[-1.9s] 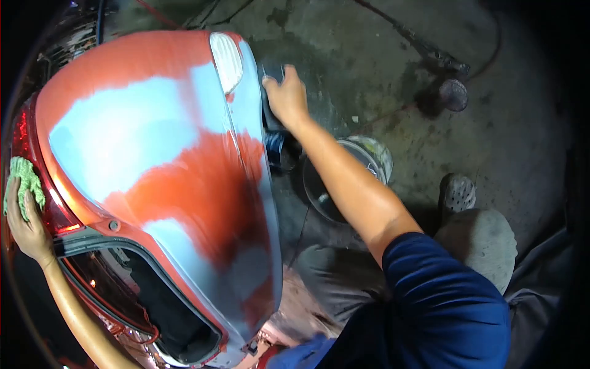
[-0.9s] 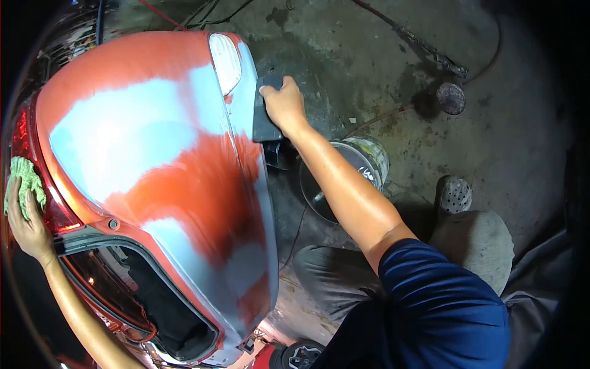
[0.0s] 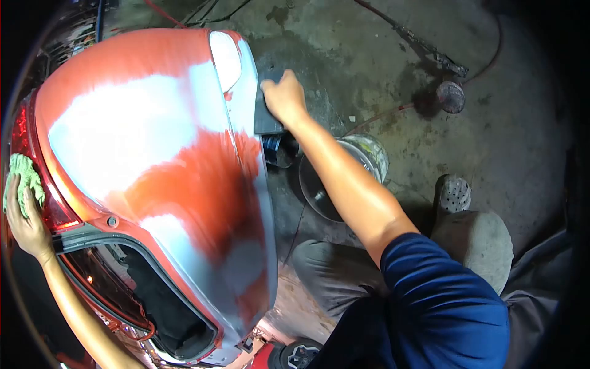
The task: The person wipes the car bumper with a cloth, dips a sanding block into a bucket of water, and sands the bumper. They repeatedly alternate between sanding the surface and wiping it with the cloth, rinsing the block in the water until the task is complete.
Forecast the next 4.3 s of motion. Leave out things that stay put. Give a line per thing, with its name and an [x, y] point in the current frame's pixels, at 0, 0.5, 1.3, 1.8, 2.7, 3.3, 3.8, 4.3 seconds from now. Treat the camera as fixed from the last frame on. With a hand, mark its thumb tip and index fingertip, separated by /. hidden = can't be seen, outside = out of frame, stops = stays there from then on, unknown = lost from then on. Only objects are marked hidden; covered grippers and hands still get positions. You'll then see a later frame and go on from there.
green cloth: [25, 179] [27, 176] [32, 181] [33, 180] [30, 181] [34, 181] [30, 177] [35, 171]
black sanding block: [266, 105] [275, 106] [270, 107] [270, 105] [271, 113] [270, 96] [272, 101] [276, 124]
small piece of sandpaper: [268, 79] [272, 85] [271, 81] [270, 80] [271, 87] [269, 70] [270, 73] [271, 101]
right hand: [266, 83]/[281, 80] [270, 90]/[279, 80] [265, 79]/[281, 80] [264, 79]/[278, 80] [265, 85]/[279, 87] [262, 67]/[278, 67] [262, 69]/[279, 68] [271, 91]/[285, 88]

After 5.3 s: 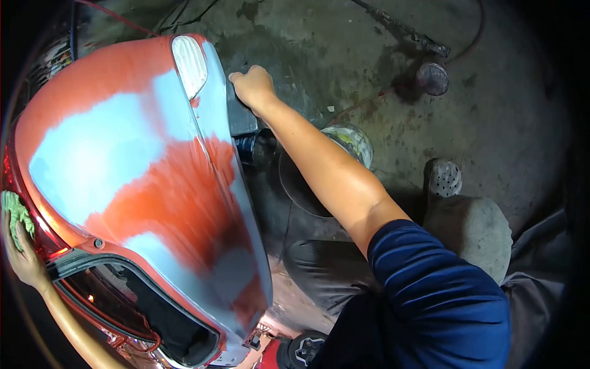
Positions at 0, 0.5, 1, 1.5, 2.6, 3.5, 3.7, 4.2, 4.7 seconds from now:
green cloth: [17, 214] [27, 168] [209, 43] [289, 200] [323, 173] [331, 164] [324, 158] hidden hidden
black sanding block: [241, 107] [277, 120] [353, 118] [321, 135] [356, 130] [348, 132] [345, 124] [301, 105] [245, 111]
small piece of sandpaper: [235, 88] [281, 96] [357, 93] [318, 106] [308, 128] [325, 103] [329, 94] [299, 81] [239, 89]
right hand: [230, 75]/[244, 79] [283, 83]/[291, 87] [359, 82]/[358, 88] [318, 97]/[324, 95] [343, 110]/[327, 103] [329, 118]/[315, 103] [326, 107]/[317, 86] [292, 72]/[294, 69] [233, 84]/[248, 76]

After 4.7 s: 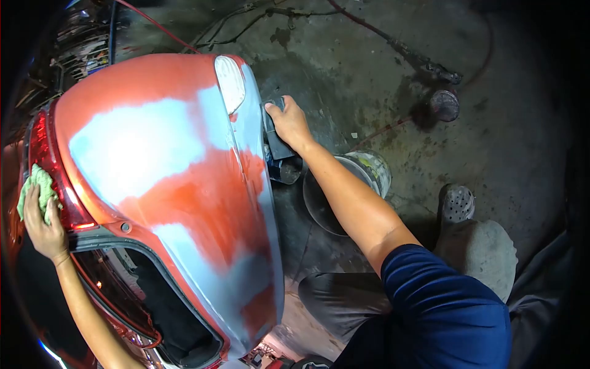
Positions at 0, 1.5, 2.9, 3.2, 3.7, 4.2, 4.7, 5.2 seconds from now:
green cloth: [38, 190] [49, 180] [50, 177] [51, 176] [52, 176] [49, 176] [51, 175] [53, 180]
black sanding block: [277, 130] [273, 123] [279, 128] [273, 138] [269, 120] [268, 123] [277, 127] [275, 124]
left hand: [41, 189]/[36, 172] [46, 186]/[41, 175] [49, 177]/[44, 166] [49, 181]/[42, 169] [47, 179]/[51, 176] [38, 166]/[36, 160] [50, 179]/[43, 163] [49, 180]/[48, 171]
right hand: [268, 105]/[281, 99] [264, 96]/[279, 94] [271, 102]/[283, 101] [269, 108]/[286, 105] [265, 93]/[280, 93] [266, 93]/[284, 92] [268, 106]/[277, 105] [266, 98]/[275, 95]

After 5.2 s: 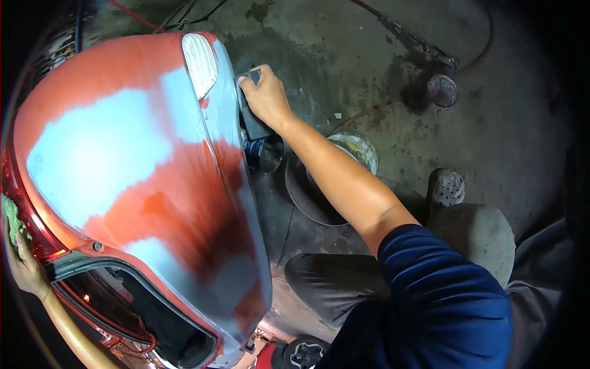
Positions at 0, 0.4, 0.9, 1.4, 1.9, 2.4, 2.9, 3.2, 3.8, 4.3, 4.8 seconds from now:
green cloth: hidden hidden hidden [242, 31] [250, 133] [362, 261] hidden hidden hidden [368, 299] outside
black sanding block: [253, 107] [254, 113] [254, 107] [288, 142] [285, 129] [313, 141] [337, 152] [348, 147] [343, 122] stops
plastic water bucket: [328, 179] [328, 179] [328, 179] [328, 179] [328, 179] [328, 179] [328, 179] [328, 179] [326, 182] [334, 145] [333, 45]
small piece of sandpaper: [247, 83] [248, 87] [254, 84] [308, 125] [312, 114] hidden hidden hidden hidden hidden hidden
right hand: [242, 78]/[253, 74] [244, 83]/[256, 80] [251, 74]/[266, 72] [302, 121]/[311, 113] [307, 106]/[312, 103] [322, 182]/[305, 168] [333, 178]/[319, 167] [340, 189]/[340, 180] [361, 223]/[353, 210] [383, 170]/[376, 163] [367, 93]/[362, 78]

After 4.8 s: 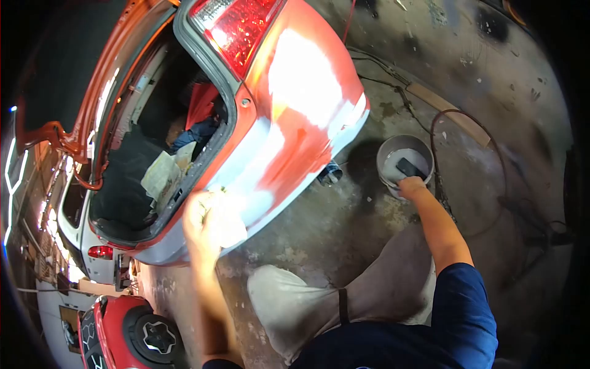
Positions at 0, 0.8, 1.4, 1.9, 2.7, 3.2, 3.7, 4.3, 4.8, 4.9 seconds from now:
green cloth: [224, 218] [340, 137] [310, 108] outside outside outside hidden hidden [250, 8] [245, 7]
small piece of sandpaper: hidden hidden hidden [394, 157] [352, 186] [359, 143] [357, 142] [357, 141] [355, 142] [359, 137]
left hand: [212, 201]/[215, 196] [339, 150]/[341, 145] [322, 108]/[319, 114] outside outside outside outside outside outside outside
right hand: [398, 196]/[401, 189] [395, 175]/[403, 170] [404, 167]/[405, 161] [390, 154]/[394, 152] [353, 183]/[350, 182] [356, 138]/[354, 141] stops

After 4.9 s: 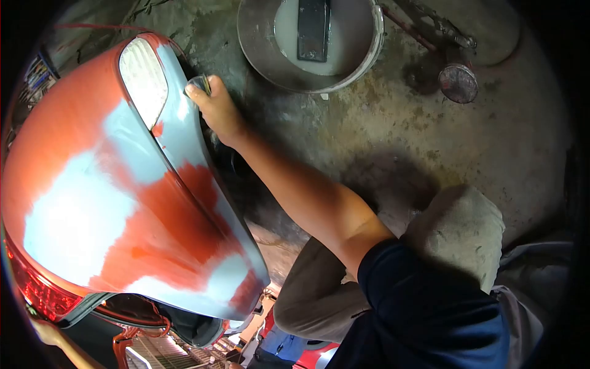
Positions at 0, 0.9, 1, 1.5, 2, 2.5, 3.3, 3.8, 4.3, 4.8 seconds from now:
small piece of sandpaper: [198, 86] [201, 88] [200, 88] [218, 97] [206, 107] [201, 107] [198, 100] stops
right hand: [190, 93]/[194, 93] [190, 92]/[196, 95] [189, 93]/[195, 93] [207, 103]/[217, 96] [198, 105]/[205, 101] [195, 99]/[204, 99] [198, 97]/[204, 99] [199, 99]/[204, 103] [197, 93]/[203, 100] [202, 94]/[207, 99]

